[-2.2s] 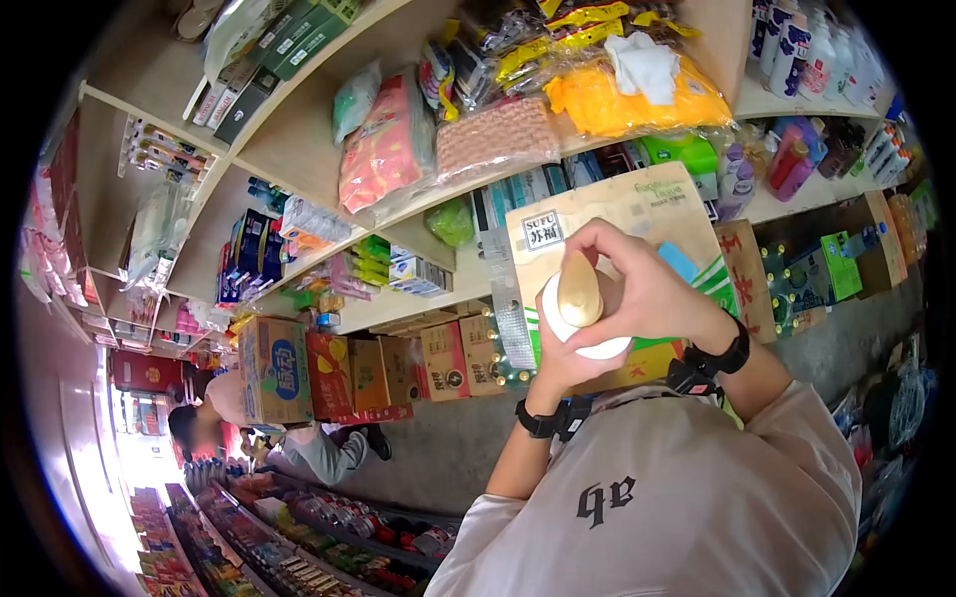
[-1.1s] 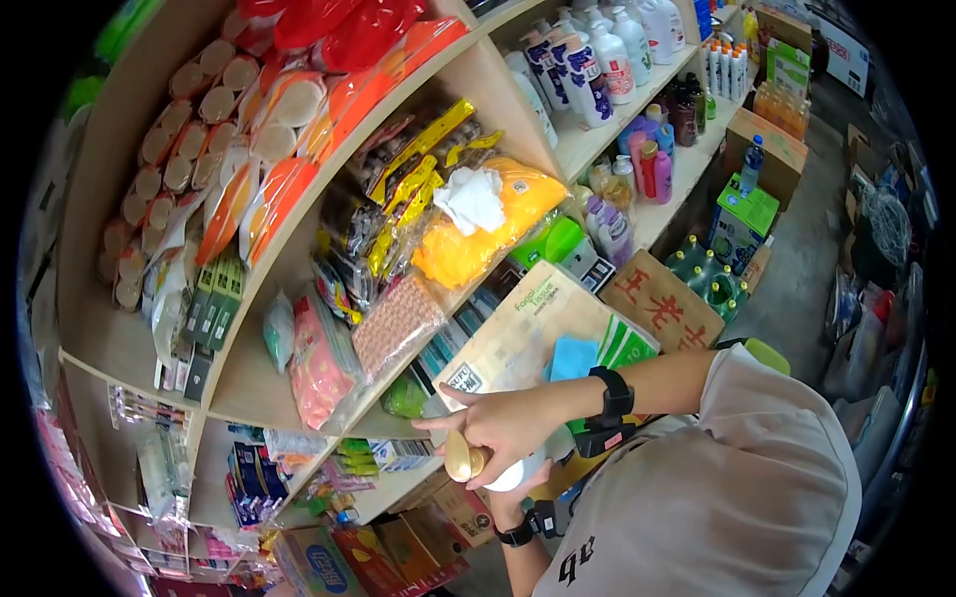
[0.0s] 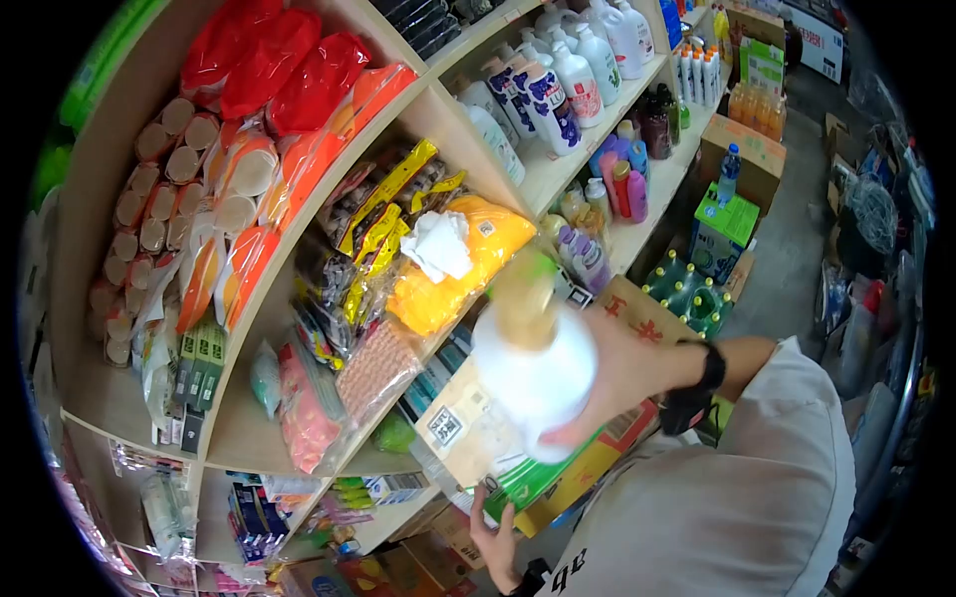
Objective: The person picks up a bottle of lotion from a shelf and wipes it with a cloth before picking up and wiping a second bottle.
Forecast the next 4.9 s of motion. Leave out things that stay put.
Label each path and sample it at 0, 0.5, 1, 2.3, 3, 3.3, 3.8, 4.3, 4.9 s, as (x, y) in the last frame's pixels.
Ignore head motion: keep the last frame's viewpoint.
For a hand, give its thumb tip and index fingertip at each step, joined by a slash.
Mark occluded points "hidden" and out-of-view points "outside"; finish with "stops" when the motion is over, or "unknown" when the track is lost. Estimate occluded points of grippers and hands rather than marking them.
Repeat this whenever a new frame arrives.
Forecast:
white lotion bottle with gold pump: (538, 366) (556, 141) (529, 133) (515, 115) (504, 114) stops
white lotion bottle with red rose label: (578, 88) (578, 88) (578, 88) (578, 88) (578, 88) (578, 88) (578, 88) (589, 91) (604, 95)
left hand: (513, 507)/(481, 488) (484, 549)/(475, 541) (510, 533)/(500, 529) (499, 520)/(490, 517) (505, 488)/(479, 483) (532, 475)/(494, 471) (526, 473)/(502, 468) unknown
right hand: (550, 445)/(500, 339) (546, 157)/(551, 109) (515, 143)/(524, 105) (520, 154)/(541, 141) (518, 158)/(526, 133) (544, 166)/(545, 167) (592, 102)/(602, 70) unknown

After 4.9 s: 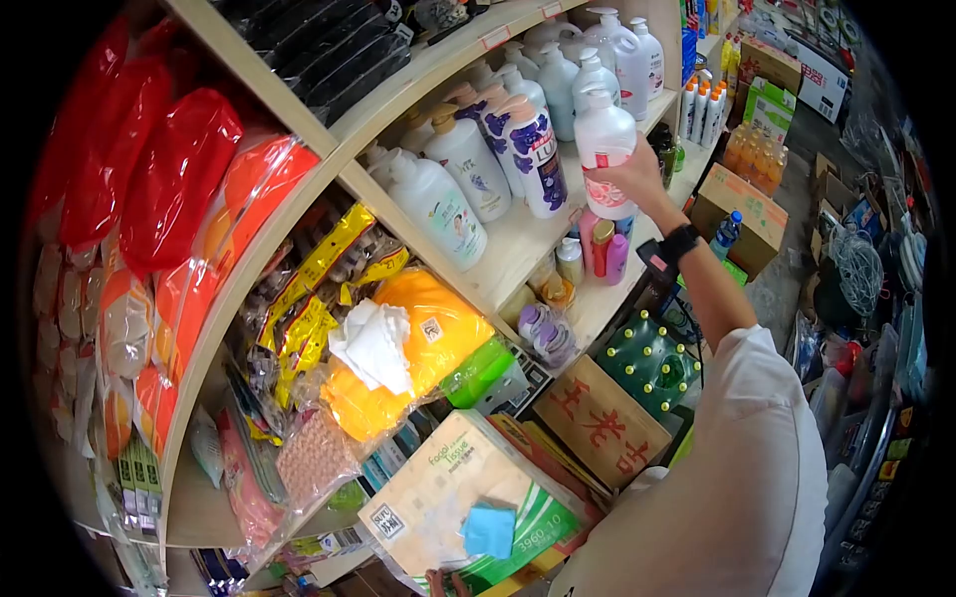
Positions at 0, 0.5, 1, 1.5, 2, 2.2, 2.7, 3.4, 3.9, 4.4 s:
white lotion bottle with red rose label: (606, 160) (582, 359) (434, 578) (423, 596) (434, 573) (429, 575) (428, 571) stops
left hand: (458, 577)/(439, 571) (453, 579)/(446, 575) outside/(419, 582) outside/(405, 573) (446, 594)/(414, 571) (433, 590)/(413, 573) (413, 589)/(404, 579) (404, 590)/(403, 578) stops
right hand: (590, 172)/(608, 131) (574, 368)/(566, 324) (435, 591)/(408, 556) outside/(398, 578) (423, 579)/(421, 562) (441, 576)/(433, 560) (493, 532)/(482, 519) (489, 537)/(492, 526) (479, 527)/(475, 517) (479, 555)/(470, 530)

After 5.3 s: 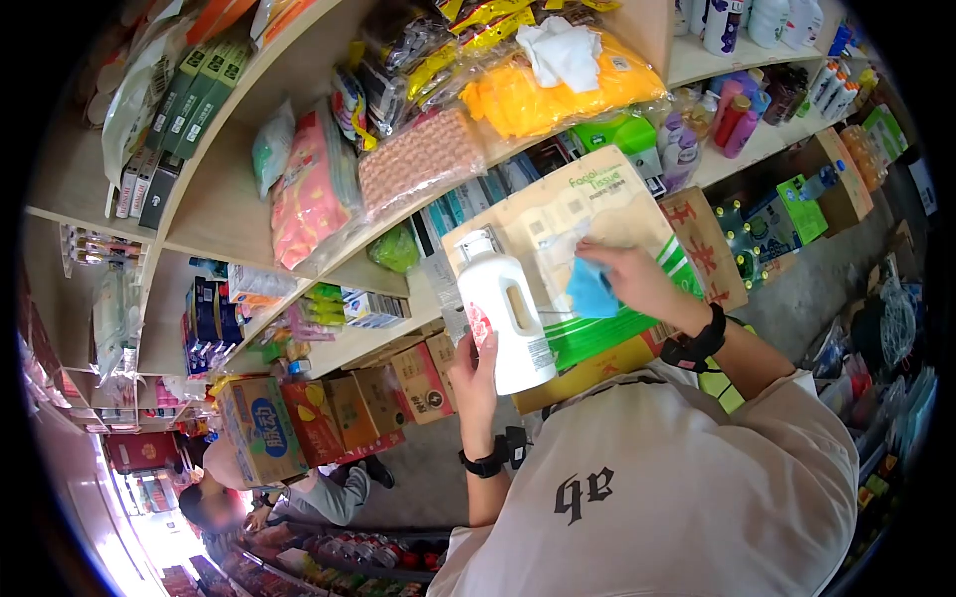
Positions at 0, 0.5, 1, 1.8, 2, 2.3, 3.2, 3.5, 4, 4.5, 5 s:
white lotion bottle with red rose label: (503, 319) (505, 319) (532, 314) (527, 332) (544, 324) (594, 280) (604, 264) (605, 261) (604, 258) (616, 258) (626, 251)
blue cleaning cloth: (593, 287) (572, 238) (534, 292) (543, 327) (559, 312) (568, 272) (596, 253) (607, 245) (567, 242) (621, 266) (626, 257)
left hand: (490, 335)/(485, 330) (494, 332)/(484, 329) (531, 342)/(528, 334) (504, 344)/(486, 275) (530, 343)/(503, 273) (586, 319)/(538, 258) (601, 307)/(540, 251) (601, 307)/(541, 250) (589, 304)/(521, 243) (603, 299)/(561, 255) (607, 288)/(565, 243)
right hand: (601, 272)/(582, 250) (581, 229)/(566, 222) (562, 300)/(526, 267) (572, 334)/(530, 315) (589, 315)/(553, 296) (590, 287)/(565, 255) (605, 286)/(586, 253) (620, 283)/(602, 247) (590, 288)/(575, 243) (648, 300)/(636, 254) (895, 427)/(916, 401)

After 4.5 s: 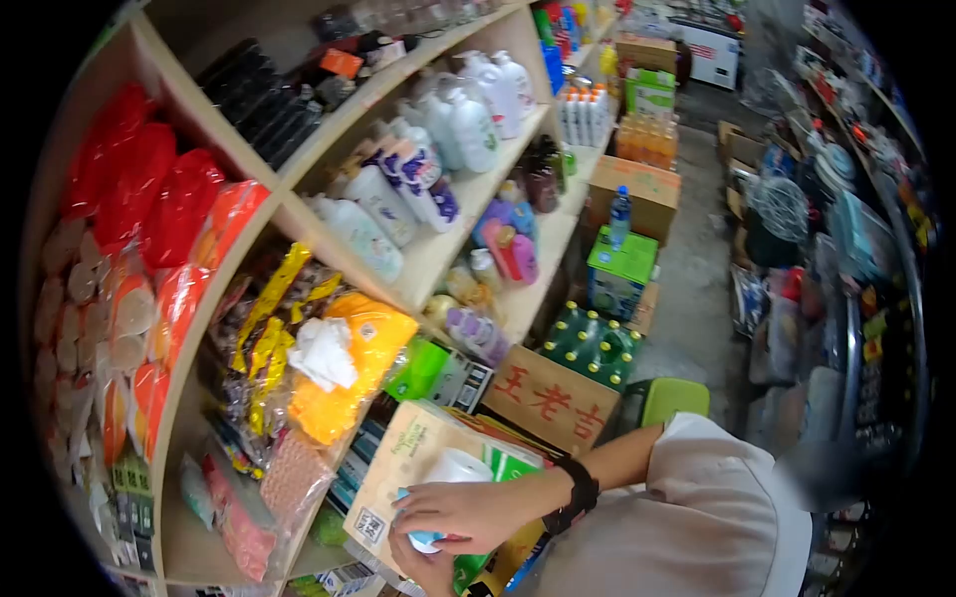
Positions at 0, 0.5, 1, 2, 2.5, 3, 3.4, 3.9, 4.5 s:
blue cleaning cloth: (420, 527) (421, 519) (422, 511) (422, 511) (422, 511) (422, 511) (422, 511) (409, 513) (412, 508)
right hand: (440, 547)/(405, 532) outside outside (864, 460)/(908, 420) unknown

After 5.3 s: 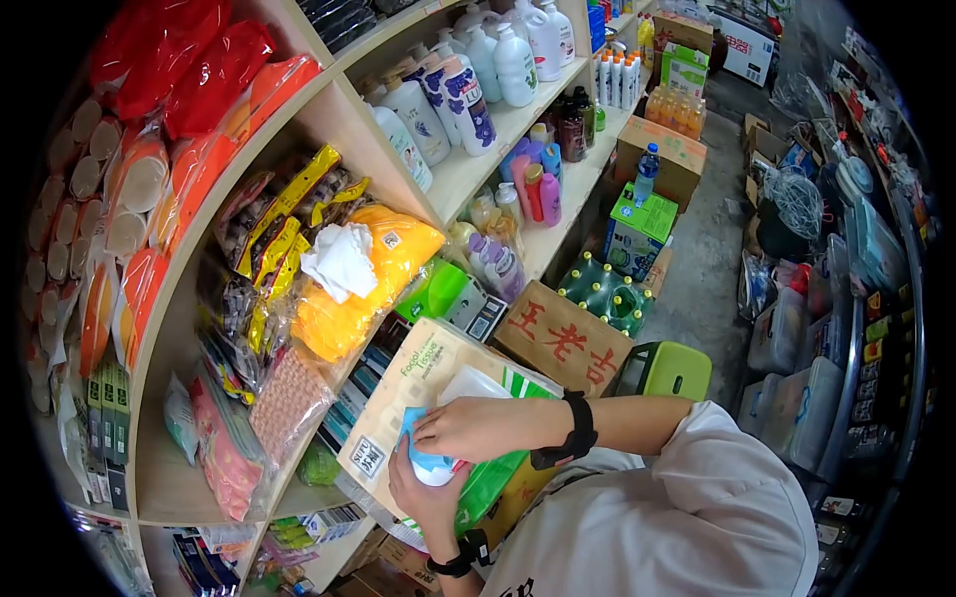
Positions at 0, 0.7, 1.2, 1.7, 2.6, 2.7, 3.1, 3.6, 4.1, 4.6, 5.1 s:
white lotion bottle with red rose label: (454, 428) (450, 428) (452, 430) (464, 411) (446, 435) (447, 434) (455, 427) (453, 426) (453, 429) (447, 433) (439, 444)
blue cleaning cloth: (420, 439) (414, 430) (430, 424) (421, 428) (429, 431) stops
left hand: (467, 460)/(402, 439) (466, 463)/(380, 445) (470, 462)/(402, 444) (450, 463)/(381, 451) (467, 463)/(393, 446) (468, 463)/(395, 445) (466, 460)/(395, 444) (462, 460)/(389, 442) (470, 464)/(396, 447) (467, 463)/(394, 447) (463, 464)/(390, 454)
right hand: (458, 458)/(436, 448) (444, 455)/(416, 437) (454, 446)/(424, 428) (451, 458)/(413, 434) (461, 461)/(419, 449) (477, 466)/(434, 457) (871, 288)/(894, 178) unknown

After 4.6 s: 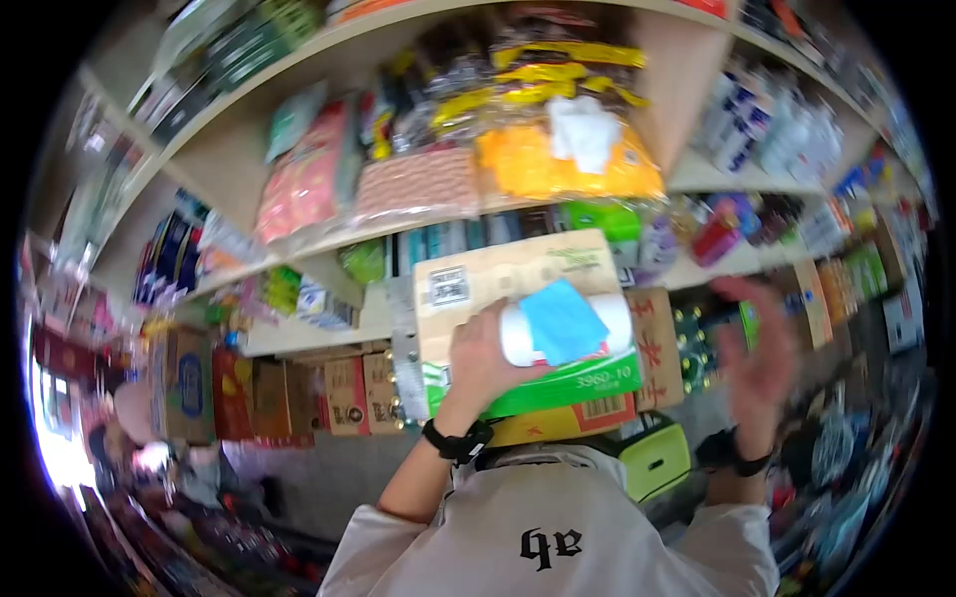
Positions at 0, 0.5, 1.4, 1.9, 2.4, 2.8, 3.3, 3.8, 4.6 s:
white lotion bottle with red rose label: (559, 330) (550, 332) (562, 323) (558, 326) (534, 347) (541, 340) (544, 345) (555, 348) (567, 335)
blue cleaning cloth: (563, 321) (556, 321) (517, 328) (519, 326) (587, 308) (511, 335) (541, 336) (552, 347) (521, 340)
left hand: (545, 367)/(505, 301) (545, 365)/(499, 303) (531, 358)/(493, 307) (528, 354)/(493, 305) (493, 360)/(489, 338) (493, 368)/(484, 345) (495, 371)/(486, 347) (499, 374)/(487, 348) (496, 361)/(490, 341)
right hand: (719, 331)/(729, 285) (570, 358)/(550, 321) (519, 342)/(503, 309) (520, 339)/(502, 307) (587, 321)/(585, 284) (510, 348)/(502, 317) (547, 351)/(531, 315) (549, 370)/(538, 339) (517, 371)/(503, 340)

